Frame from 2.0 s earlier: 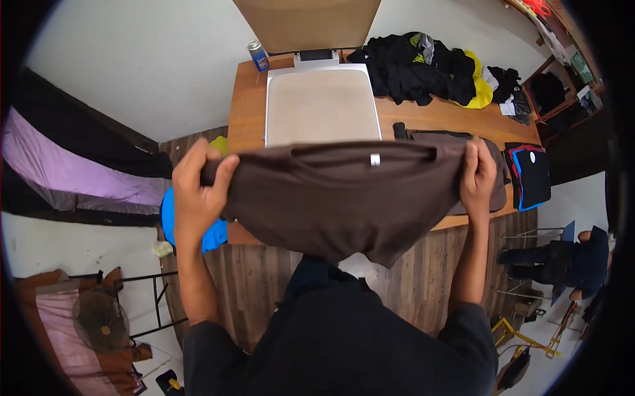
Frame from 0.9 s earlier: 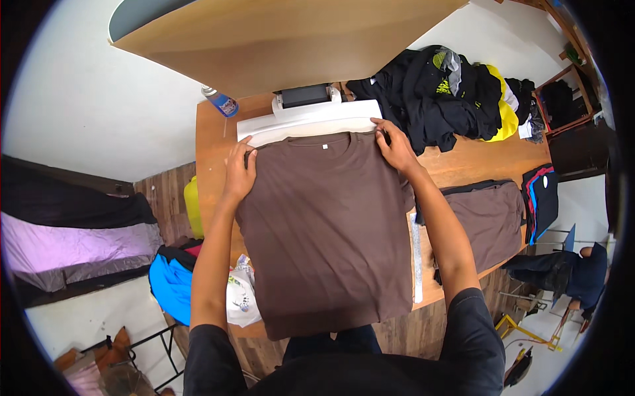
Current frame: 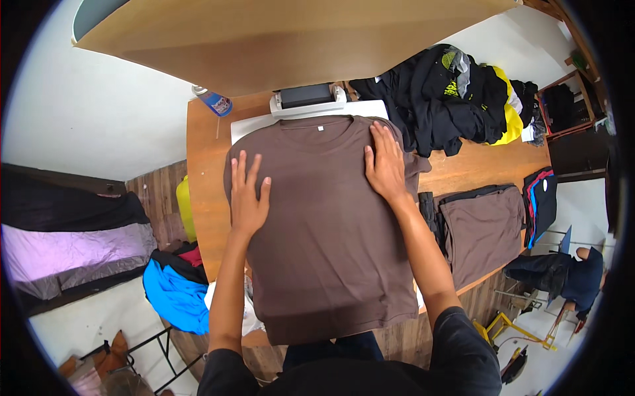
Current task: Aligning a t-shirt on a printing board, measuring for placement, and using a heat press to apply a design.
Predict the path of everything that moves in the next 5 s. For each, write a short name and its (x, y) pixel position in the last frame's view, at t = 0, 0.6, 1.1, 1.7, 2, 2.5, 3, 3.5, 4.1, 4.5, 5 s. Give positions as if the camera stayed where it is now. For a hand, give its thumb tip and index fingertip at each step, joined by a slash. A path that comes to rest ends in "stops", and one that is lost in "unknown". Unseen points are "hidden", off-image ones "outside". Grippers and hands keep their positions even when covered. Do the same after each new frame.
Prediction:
brown t-shirt: (325, 226) (324, 229) (319, 228) (325, 232) (325, 229) (325, 232) (327, 243) (331, 264) (339, 260) (341, 272) (335, 266)
left hand: (260, 175)/(251, 151) (230, 149)/(223, 143) (216, 141)/(218, 143) (258, 138)/(254, 131) (259, 135)/(258, 128) (264, 189)/(250, 167) (289, 254)/(277, 229) (291, 308)/(285, 301) (290, 330)/(280, 328) (271, 335)/(270, 335) (267, 332)/(267, 332)
right hand: (364, 146)/(365, 127) (389, 120)/(391, 120) (387, 117)/(385, 116) (351, 117)/(353, 114) (351, 115)/(349, 111) (382, 153)/(387, 134) (364, 238)/(365, 215) (397, 264)/(410, 246) (406, 303)/(413, 297) (416, 300)/(420, 303) (413, 297)/(415, 296)

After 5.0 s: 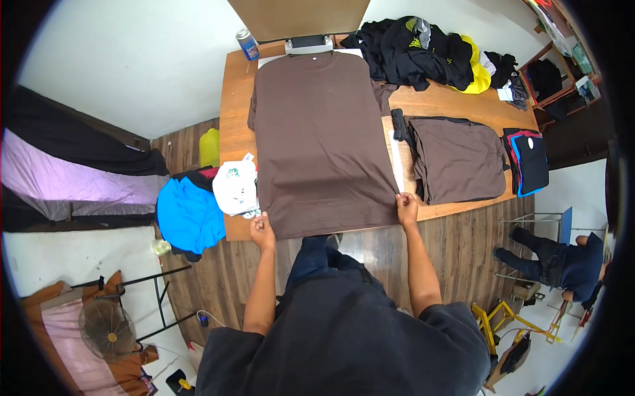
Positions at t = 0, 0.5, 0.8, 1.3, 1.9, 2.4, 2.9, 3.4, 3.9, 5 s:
brown t-shirt: (322, 143) (324, 137) (320, 135) (319, 130) (317, 124) (318, 126) (318, 130) (319, 133) (320, 133) (320, 118)
left hand: (259, 212)/(258, 215) (267, 198)/(263, 199) (259, 141)/(255, 142) (259, 137)/(257, 148) (302, 152)/(288, 129) (306, 173)/(298, 142) (291, 189)/(275, 169) (275, 187)/(260, 171) (274, 194)/(259, 174) (273, 96)/(263, 86)
right hand: (395, 192)/(397, 193) (401, 172)/(403, 168) (380, 132)/(384, 135) (385, 129)/(386, 134) (355, 132)/(358, 115) (345, 133)/(348, 115) (381, 151)/(390, 142) (387, 169)/(391, 171) (394, 175)/(400, 171) (357, 95)/(361, 83)

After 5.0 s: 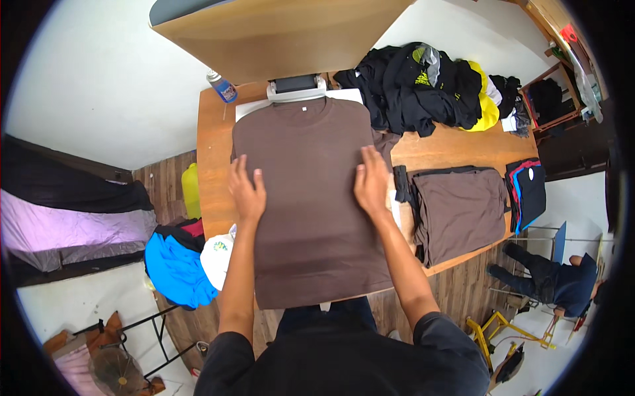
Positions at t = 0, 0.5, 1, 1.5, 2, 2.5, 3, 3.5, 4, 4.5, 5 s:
brown t-shirt: (311, 196) (309, 188) (308, 186) (307, 188) (306, 185) (305, 182) (311, 200) (310, 207) (312, 215) (315, 213) (315, 219)
left hand: (253, 169)/(240, 155) (244, 146)/(232, 131) (247, 143)/(233, 128) (247, 145)/(231, 132) (253, 131)/(239, 116) (264, 148)/(254, 132) (249, 194)/(237, 176) (289, 235)/(280, 213) (283, 259)/(260, 244) (274, 282)/(257, 269) (270, 308)/(263, 298)
right hand: (353, 164)/(358, 147) (357, 137)/(361, 118) (351, 128)/(359, 113) (362, 128)/(365, 119) (343, 119)/(343, 106) (314, 148)/(313, 129) (370, 170)/(374, 158) (339, 221)/(341, 201) (370, 226)/(380, 207) (372, 263)/(386, 248) (389, 279)/(398, 269)

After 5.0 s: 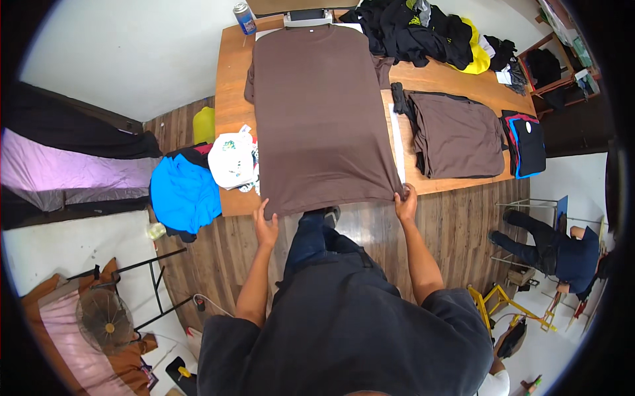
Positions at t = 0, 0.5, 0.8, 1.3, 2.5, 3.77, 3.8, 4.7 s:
left hand: (270, 212)/(264, 198) (292, 204)/(292, 197) (291, 213)/(292, 207) (303, 193)/(300, 181) (286, 225)/(283, 209) (294, 208)/(285, 191) (294, 206)/(284, 189) (291, 198)/(289, 190)
right hand: (391, 189)/(400, 180) (346, 195)/(345, 187) (351, 202)/(351, 199) (338, 185)/(337, 171) (374, 199)/(377, 194) (356, 195)/(355, 179) (353, 199)/(351, 182) (341, 197)/(340, 181)

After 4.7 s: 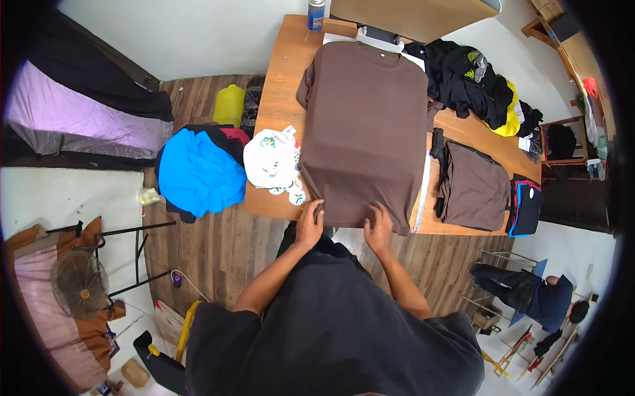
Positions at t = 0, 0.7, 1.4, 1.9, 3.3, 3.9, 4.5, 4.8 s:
round white transfer sheets with green logo: (270, 158) (270, 158) (266, 153) (264, 111) (278, 110) stops
small white logo transfer strip: hidden hidden hidden hidden (253, 166) (331, 160) (406, 96) (406, 91)
left hand: (317, 210)/(317, 202) (305, 231)/(308, 227) (255, 186)/(256, 182) (251, 140)/(251, 137) (242, 162)/(241, 164) (316, 155)/(315, 155) (340, 151)/(336, 132) (338, 152)/(333, 132)
right hand: (363, 220)/(367, 206) (310, 206)/(306, 194) (304, 211)/(300, 197) (299, 208)/(292, 195) (312, 211)/(310, 205) (334, 163)/(334, 159) (408, 97)/(412, 97) (405, 101)/(411, 94)

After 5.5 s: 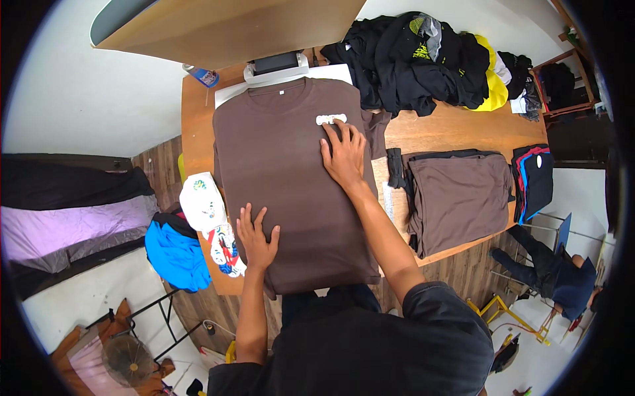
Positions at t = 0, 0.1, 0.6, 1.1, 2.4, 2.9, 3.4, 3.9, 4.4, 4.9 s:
metal ruler: (388, 203) (388, 203) (388, 203) (388, 203) (388, 211) (388, 204) (340, 144) (338, 155) (337, 160) (337, 161)

